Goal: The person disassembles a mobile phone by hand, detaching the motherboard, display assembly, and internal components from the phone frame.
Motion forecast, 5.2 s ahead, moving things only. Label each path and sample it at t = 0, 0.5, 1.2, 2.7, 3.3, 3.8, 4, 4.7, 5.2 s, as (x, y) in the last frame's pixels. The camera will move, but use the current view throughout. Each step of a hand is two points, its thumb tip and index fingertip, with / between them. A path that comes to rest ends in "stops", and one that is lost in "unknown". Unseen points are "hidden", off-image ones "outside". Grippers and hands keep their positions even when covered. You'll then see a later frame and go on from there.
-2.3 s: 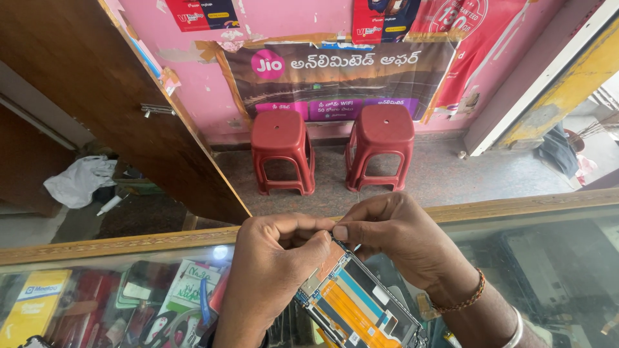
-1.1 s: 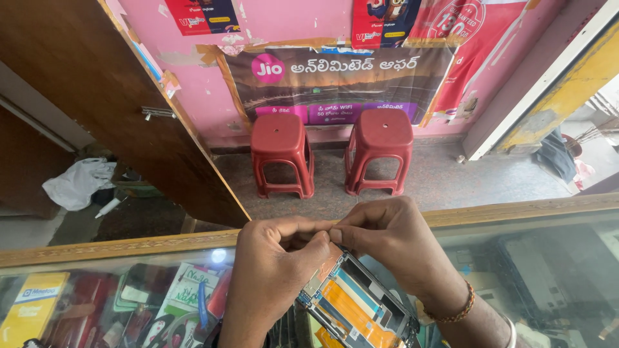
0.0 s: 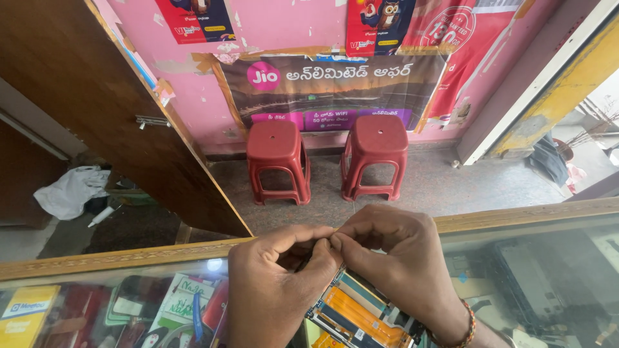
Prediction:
opened black phone with orange and blue ribbon cables: (358, 309) (359, 304) (364, 302) (352, 306) (354, 309) (351, 311) (352, 312) (340, 320) (347, 323)
left hand: (332, 247)/(334, 230) (329, 250)/(329, 223) (315, 251)/(319, 233) (306, 250)/(309, 241) (308, 243)/(311, 245) (306, 247)/(314, 246) (306, 249)/(313, 245) (307, 259)/(313, 247) (315, 257)/(323, 245)
right hand: (336, 241)/(337, 240) (343, 242)/(338, 243) (346, 252)/(335, 240) (330, 258)/(321, 247) (330, 251)/(320, 241) (332, 254)/(322, 245) (330, 254)/(320, 247) (334, 248)/(326, 253) (335, 245)/(337, 252)

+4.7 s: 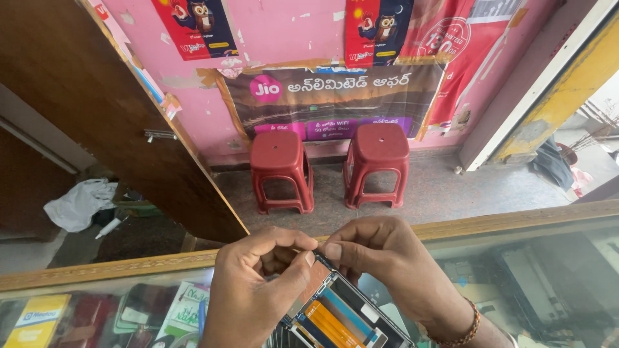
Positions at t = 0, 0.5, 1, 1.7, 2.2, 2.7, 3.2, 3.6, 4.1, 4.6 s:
opened black phone with orange and blue ribbon cables: (339, 319) (345, 322) (347, 324) (349, 322) (351, 325) (349, 321) (349, 320) (349, 314) (350, 308) (337, 301)
left hand: (307, 261)/(312, 250) (314, 259)/(321, 247) (318, 258)/(326, 244) (321, 257)/(327, 242) (321, 254)/(327, 240) (321, 254)/(327, 240) (323, 255)/(322, 231) (321, 253)/(316, 225) (322, 256)/(312, 230) (328, 275)/(317, 255)
right hand: (332, 250)/(325, 255) (333, 248)/(335, 255) (334, 250)/(341, 252) (337, 248)/(340, 253) (336, 251)/(338, 254) (333, 252)/(332, 254) (332, 250)/(334, 254) (330, 251)/(331, 249) (339, 248)/(335, 251) (343, 278)/(339, 262)

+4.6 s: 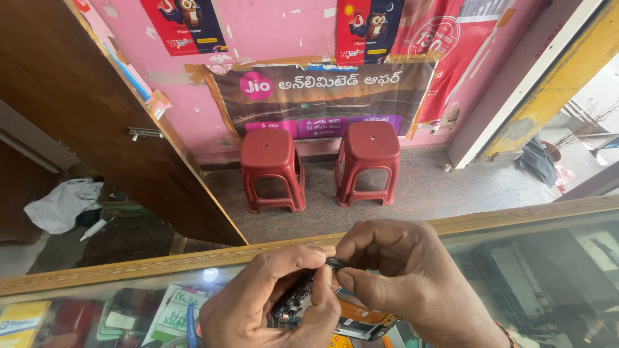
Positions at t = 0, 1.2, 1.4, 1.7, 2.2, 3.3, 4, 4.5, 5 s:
opened black phone with orange and blue ribbon cables: (339, 302) (346, 301) (356, 308) (357, 306) (354, 308) (345, 300) (339, 296) (358, 284) (376, 210)
left hand: (329, 275)/(317, 255) (326, 265)/(310, 248) (323, 261)/(306, 235) (323, 261)/(309, 231) (322, 265)/(308, 234) (328, 269)/(310, 230) (337, 275)/(324, 241) (304, 252)/(287, 235) (289, 234)/(267, 230)
right hand: (344, 278)/(339, 262) (340, 267)/(332, 256) (334, 268)/(329, 256) (336, 268)/(330, 255) (341, 261)/(330, 258) (341, 267)/(334, 258) (346, 271)/(349, 265) (347, 272)/(340, 229) (405, 195)/(396, 177)

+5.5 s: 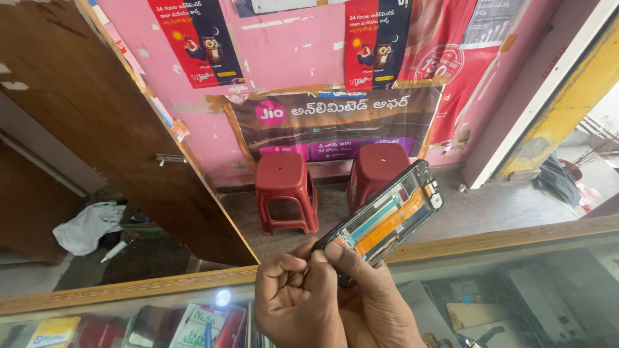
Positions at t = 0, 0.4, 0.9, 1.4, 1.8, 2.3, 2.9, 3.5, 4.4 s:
opened black phone with orange and blue ribbon cables: (381, 220) (405, 214) (435, 211) (430, 210) (430, 212) (439, 214) (441, 217) (405, 228) (404, 223)
left hand: (320, 258)/(302, 262) (333, 279)/(315, 276) (327, 289)/(307, 266) (327, 316)/(299, 282) (316, 336)/(286, 282) outside/(286, 290) (325, 334)/(285, 288) (343, 341)/(297, 300) (346, 344)/(311, 291)
right hand: (341, 249)/(337, 239) (359, 261)/(357, 238) (356, 284)/(373, 234) (343, 294)/(356, 248) (343, 302)/(352, 259) (340, 304)/(350, 262) (335, 303)/(348, 263) (352, 315)/(363, 242) (378, 312)/(372, 244)

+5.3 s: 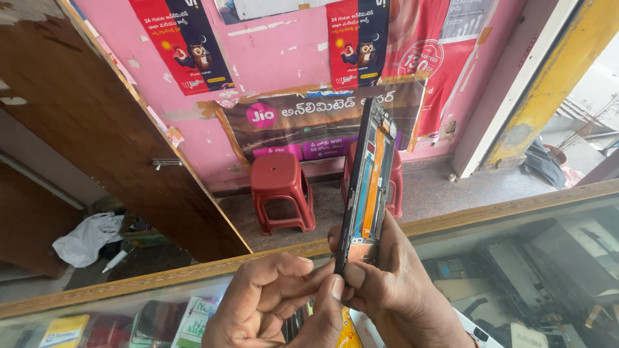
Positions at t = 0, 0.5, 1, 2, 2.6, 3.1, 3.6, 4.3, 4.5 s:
opened black phone with orange and blue ribbon cables: (368, 191) (373, 184) (371, 185) (395, 180) (396, 180) (403, 179) (385, 179) (360, 189) (359, 190)
left hand: (330, 296)/(303, 265) (332, 288)/(306, 264) (333, 288)/(306, 265) (314, 303)/(290, 263) (323, 327)/(288, 274) (324, 315)/(289, 274) (329, 302)/(291, 270) (328, 286)/(298, 263) (326, 283)/(299, 263)
right hand: (355, 272)/(350, 206) (355, 264)/(354, 201) (360, 268)/(347, 214) (338, 272)/(378, 192) (336, 276)/(384, 190) (332, 276)/(387, 190) (342, 277)/(367, 195) (347, 271)/(342, 211) (349, 270)/(341, 209)

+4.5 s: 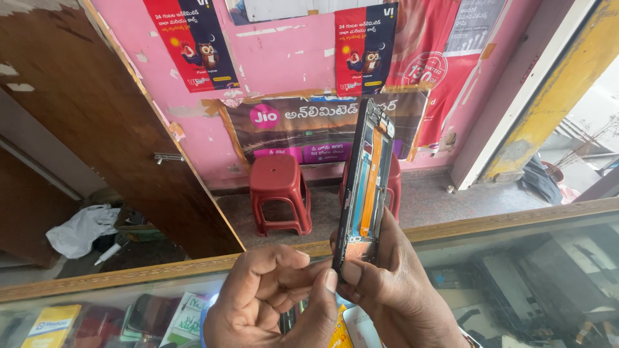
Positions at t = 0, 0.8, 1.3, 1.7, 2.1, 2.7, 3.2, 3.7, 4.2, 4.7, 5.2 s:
opened black phone with orange and blue ribbon cables: (365, 189) (363, 191) (366, 189) (386, 181) (400, 180) (394, 184) (391, 180) (401, 178) (403, 178) stops
left hand: (327, 279)/(301, 258) (333, 285)/(318, 270) (321, 280)/(295, 258) (317, 297)/(287, 255) (321, 308)/(288, 258) (323, 290)/(296, 275) (323, 285)/(301, 267) (320, 284)/(299, 258) (318, 280)/(298, 260) (321, 288)/(298, 263) (316, 293)/(295, 264)
right hand: (351, 267)/(344, 208) (359, 269)/(343, 216) (341, 269)/(356, 204) (338, 269)/(370, 198) (337, 269)/(381, 196) (332, 274)/(376, 200) (337, 267)/(375, 198) (335, 268)/(377, 197) (336, 269)/(378, 198) (335, 270)/(384, 196) (335, 273)/(384, 195)

